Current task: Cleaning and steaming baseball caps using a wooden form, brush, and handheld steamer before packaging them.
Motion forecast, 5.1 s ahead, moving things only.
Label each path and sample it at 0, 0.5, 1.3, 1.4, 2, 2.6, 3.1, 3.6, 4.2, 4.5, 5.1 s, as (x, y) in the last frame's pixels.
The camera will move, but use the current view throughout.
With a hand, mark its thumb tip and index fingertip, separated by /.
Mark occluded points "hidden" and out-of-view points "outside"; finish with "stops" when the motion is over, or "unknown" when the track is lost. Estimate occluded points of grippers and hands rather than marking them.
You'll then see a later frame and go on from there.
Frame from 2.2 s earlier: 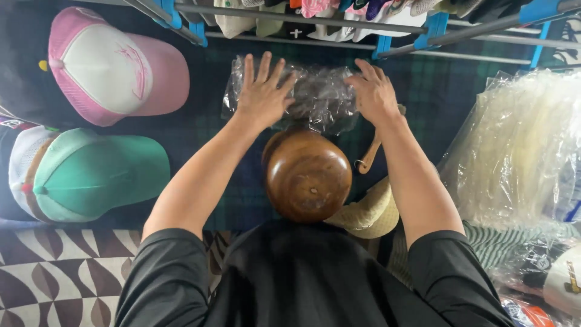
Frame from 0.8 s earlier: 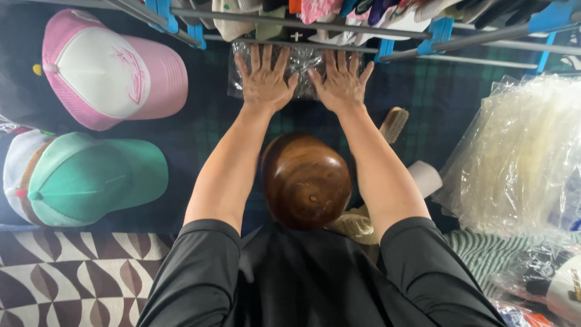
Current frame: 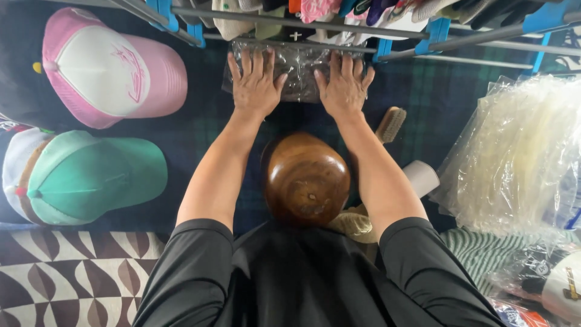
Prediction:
clear plastic bag: (295, 72) (297, 84) stops
round wooden hat form: (306, 179) (306, 182) (307, 192) (307, 192) (307, 192) (307, 192) (307, 192) (307, 192) hidden hidden hidden
pale yellow baseball cap: (355, 225) (355, 225) (359, 239) (359, 242) outside (307, 299) (305, 252) (313, 235) (309, 175) (306, 182) (299, 198)
left hand: (286, 74)/(271, 49) (256, 181)/(263, 147) (264, 223)/(265, 217) (276, 233)/(276, 222) (283, 309)/(282, 311) (251, 289)/(262, 258) (238, 248)/(263, 232) (256, 221)/(269, 205) (260, 145)/(260, 145) (274, 220)/(272, 220) (268, 222)/(266, 216)
right hand: (317, 71)/(335, 52) (343, 164)/(340, 139) (384, 241)/(362, 213) (381, 238)/(367, 221) outside (392, 309)/(382, 293) (325, 212)/(326, 203) (367, 211)/(372, 193) (356, 137)/(349, 137) (351, 144)/(352, 144) (314, 156)/(309, 152)

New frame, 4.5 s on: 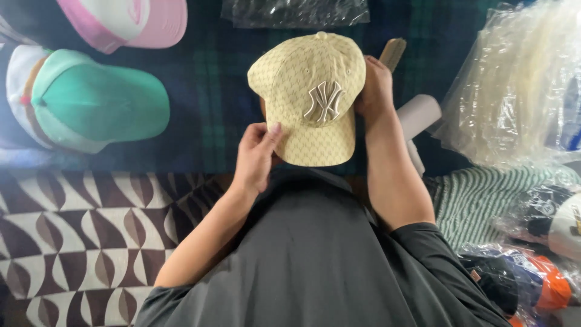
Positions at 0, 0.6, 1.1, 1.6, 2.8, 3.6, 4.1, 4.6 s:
pale yellow baseball cap: (309, 95) (301, 113) (302, 109) (304, 116) (304, 117) (303, 111) stops
left hand: (277, 125)/(275, 131) (272, 146)/(270, 144) (255, 127)/(246, 113) (295, 62)/(306, 55) (283, 92)/(288, 67) (278, 56)/(285, 52) (287, 57)/(289, 51) (259, 83)/(267, 71)
right hand: (353, 64)/(353, 61) (315, 53)/(310, 56) (336, 45)/(323, 43) (343, 67)/(322, 62) (345, 95)/(341, 71) (339, 53)/(329, 48) (313, 54)/(309, 59) (353, 79)/(320, 80)

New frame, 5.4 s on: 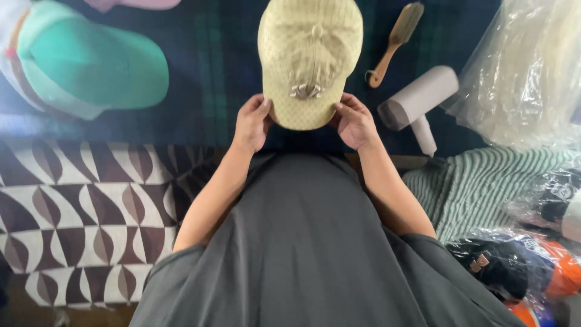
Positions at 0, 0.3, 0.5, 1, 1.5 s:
left hand: (267, 99)/(270, 97) (270, 100)/(272, 98) (257, 73)/(252, 56) outside outside
right hand: (338, 103)/(339, 97) (335, 106)/(336, 100) (349, 92)/(351, 83) (344, 9)/outside (363, 13)/(347, 4)

